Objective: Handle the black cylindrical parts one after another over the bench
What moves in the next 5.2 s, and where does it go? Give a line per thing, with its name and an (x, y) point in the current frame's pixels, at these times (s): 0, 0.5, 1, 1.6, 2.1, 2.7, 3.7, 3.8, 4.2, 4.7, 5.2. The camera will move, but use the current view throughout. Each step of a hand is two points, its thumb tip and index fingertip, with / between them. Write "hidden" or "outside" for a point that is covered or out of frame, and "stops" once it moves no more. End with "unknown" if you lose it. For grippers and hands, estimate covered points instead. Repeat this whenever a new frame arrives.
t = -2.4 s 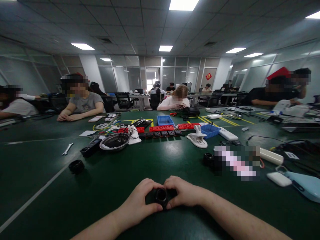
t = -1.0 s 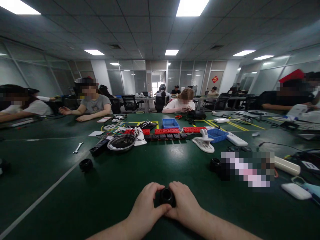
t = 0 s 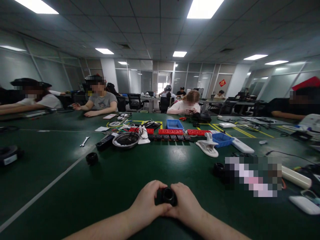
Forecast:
left hand: (167, 208)/(167, 192) (168, 211)/(171, 194) (168, 206)/(166, 191) (169, 211)/(172, 193) (169, 206)/(172, 191) (167, 208)/(169, 193) (167, 212)/(174, 194) (168, 212)/(173, 195) (167, 208)/(170, 192) (165, 211)/(173, 194) (166, 207)/(168, 193)
right hand: (162, 216)/(169, 198) (175, 214)/(171, 203) (164, 211)/(170, 199) (169, 220)/(172, 201) (170, 218)/(167, 198) (166, 215)/(172, 199) (174, 218)/(171, 201) (172, 220)/(173, 200) (165, 219)/(168, 196) (173, 216)/(170, 204) (164, 215)/(171, 200)

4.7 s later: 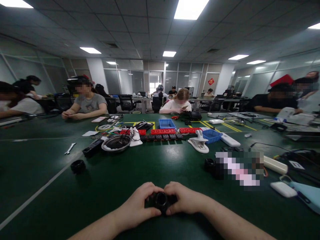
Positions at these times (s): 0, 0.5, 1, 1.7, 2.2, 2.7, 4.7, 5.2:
black cylindrical part: (161, 201) (160, 196) (161, 202) (163, 200) (163, 198) (165, 199) (158, 204) (156, 206)
left hand: (157, 213)/(165, 195) (158, 209)/(160, 194) (159, 215)/(166, 195) (160, 212)/(162, 198) (159, 209)/(166, 191) (161, 210)/(164, 197) (163, 214)/(161, 185) (164, 220)/(160, 197)
right hand: (166, 216)/(163, 205) (158, 217)/(164, 200) (166, 218)/(162, 204) (158, 220)/(165, 201) (166, 217)/(162, 201) (164, 220)/(165, 201) unknown

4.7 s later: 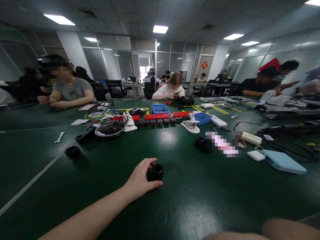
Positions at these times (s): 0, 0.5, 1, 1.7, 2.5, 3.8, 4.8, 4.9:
black cylindrical part: (156, 172) (154, 174) (150, 169) (97, 151) (86, 150) (86, 150) (77, 147) (78, 147)
small black piece: hidden hidden (161, 147) (157, 155) (158, 156) (165, 150) hidden hidden
left hand: (160, 181)/(157, 160) (161, 186)/(157, 169) (159, 179)/(154, 166) (101, 154)/(97, 153) unknown

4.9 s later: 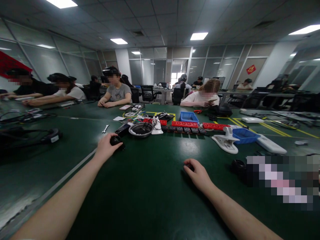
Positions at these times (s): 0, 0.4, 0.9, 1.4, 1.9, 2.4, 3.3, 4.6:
black cylindrical part: (238, 167) (238, 167) (238, 167) (240, 167) (195, 172) (179, 188) stops
left hand: (121, 142)/(117, 135) (125, 144)/(122, 137) (127, 143)/(120, 133) (164, 186)/(172, 173) (163, 187)/(170, 170) (184, 207)/(182, 180) (182, 197)/(178, 186) (182, 201)/(179, 184)
right hand: (186, 167)/(184, 165) (185, 167)/(183, 165) (189, 164)/(188, 155) (241, 172)/(235, 159) (201, 179)/(193, 167) (186, 208)/(176, 181) (180, 194)/(183, 192) (178, 195)/(184, 191)

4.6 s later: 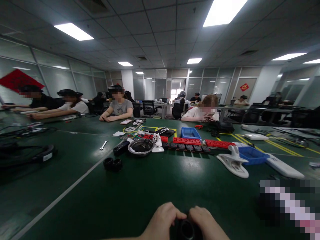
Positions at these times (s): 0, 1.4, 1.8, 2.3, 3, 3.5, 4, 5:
black cylindrical part: (186, 229) (184, 226) (187, 231) (185, 227) (187, 231) (188, 231) (187, 239) (187, 228)
left hand: outside/(185, 221) outside/(186, 219) outside/(193, 225) outside/(182, 223) outside/(188, 225) outside/(188, 224) outside/(192, 230) outside/(190, 222)
right hand: (185, 238)/(192, 232) outside/(182, 222) outside/(186, 232) outside/(190, 231) outside/(188, 233) outside/(184, 224) outside/(191, 239) outside/(186, 228)

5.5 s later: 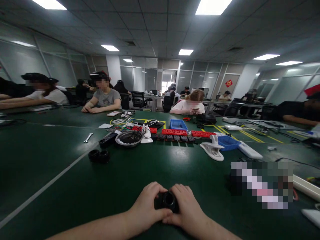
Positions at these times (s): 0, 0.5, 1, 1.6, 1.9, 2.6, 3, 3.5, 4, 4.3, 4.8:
black cylindrical part: (168, 201) (170, 207) (170, 203) (170, 206) (172, 206) (170, 204) (169, 206) stops
left hand: (168, 215)/(167, 198) (171, 222)/(174, 200) (169, 220)/(170, 198) (170, 225)/(170, 201) (169, 222)/(171, 200) (169, 212)/(169, 201) (168, 214)/(174, 198) (167, 213)/(169, 200) (169, 217)/(172, 203) (171, 221)/(171, 205) (168, 217)/(169, 205)
right hand: (163, 225)/(168, 200) (173, 229)/(170, 207) (165, 229)/(169, 203) (170, 230)/(172, 207) (171, 232)/(168, 206) (163, 225)/(167, 199) (174, 222)/(168, 204) (164, 225)/(172, 204) (172, 226)/(168, 208) (170, 232)/(170, 207) (160, 229)/(170, 204)

